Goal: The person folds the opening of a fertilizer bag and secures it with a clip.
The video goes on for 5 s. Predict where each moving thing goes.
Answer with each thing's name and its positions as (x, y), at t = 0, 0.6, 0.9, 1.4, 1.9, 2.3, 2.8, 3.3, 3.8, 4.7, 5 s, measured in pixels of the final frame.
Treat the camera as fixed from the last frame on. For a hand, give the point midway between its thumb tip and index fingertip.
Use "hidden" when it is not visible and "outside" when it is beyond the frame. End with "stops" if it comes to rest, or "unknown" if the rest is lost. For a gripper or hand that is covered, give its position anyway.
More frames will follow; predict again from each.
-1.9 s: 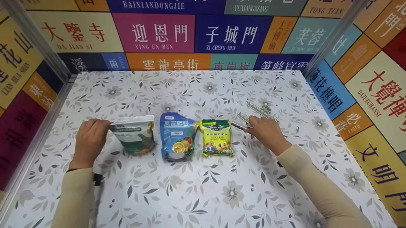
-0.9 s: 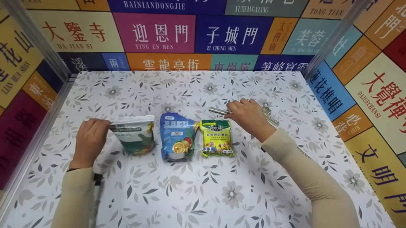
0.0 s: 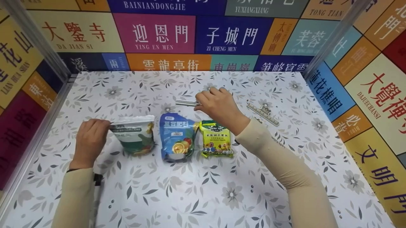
metal clip with crown ornament: (198, 104) (180, 105) (171, 110) (156, 117) (138, 122) (136, 122) (134, 123) (133, 125) (132, 124) stops
right hand: (201, 101) (182, 102) (173, 107) (158, 113) (147, 118) (144, 118) (142, 116) (137, 118) (128, 119) (122, 120) (121, 120)

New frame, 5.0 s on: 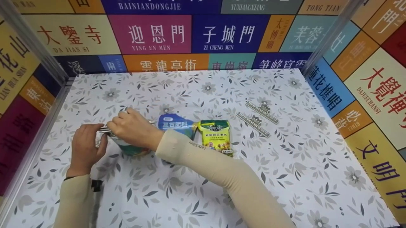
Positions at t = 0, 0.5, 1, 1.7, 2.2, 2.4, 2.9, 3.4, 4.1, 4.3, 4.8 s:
right hand: (118, 123) (119, 122) (119, 124) (136, 122) (144, 124) (146, 124) (149, 125) stops

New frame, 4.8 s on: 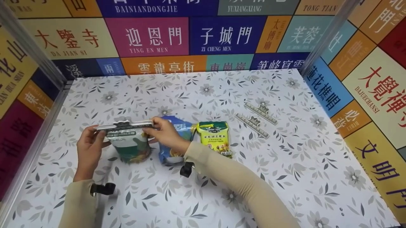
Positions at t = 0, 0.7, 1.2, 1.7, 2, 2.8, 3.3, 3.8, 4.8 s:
green and white fertilizer bag: (129, 143) (127, 150) (124, 155) stops
left hand: (108, 126) (108, 128) (107, 131) (107, 131) (107, 131) (110, 129) (112, 129) (114, 131) (113, 136)
right hand: (149, 127) (148, 127) (145, 130) (146, 131) (146, 129) (147, 128) (149, 129) (146, 131) (142, 132)

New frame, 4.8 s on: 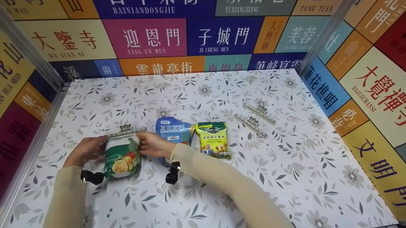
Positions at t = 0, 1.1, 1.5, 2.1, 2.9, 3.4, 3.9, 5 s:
left hand: (112, 138) (105, 129) (113, 122) (132, 114) (151, 114) (159, 115) (163, 116) (162, 118)
right hand: (141, 134) (152, 123) (161, 114) (175, 107) (188, 105) (191, 110) (191, 112) (190, 116)

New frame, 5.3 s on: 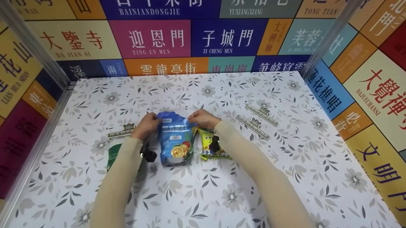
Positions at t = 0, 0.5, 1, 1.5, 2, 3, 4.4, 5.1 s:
blue fertilizer bag: (176, 138) (176, 138) (174, 138) (174, 137) (175, 134) (176, 124) (177, 122) (178, 122)
left hand: (164, 117) (164, 116) (163, 112) (162, 109) (161, 107) (161, 100) stops
right hand: (192, 119) (192, 117) (191, 114) (191, 111) (192, 108) (193, 101) stops

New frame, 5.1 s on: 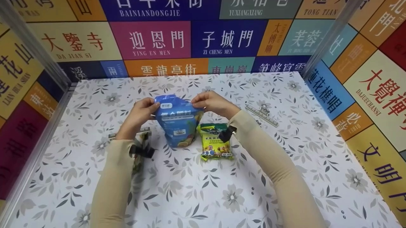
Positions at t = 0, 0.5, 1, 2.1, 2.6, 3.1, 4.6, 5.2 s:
right hand: (196, 102) (199, 100) (201, 97) (194, 113) (194, 109) (192, 108) (194, 111) (195, 111)

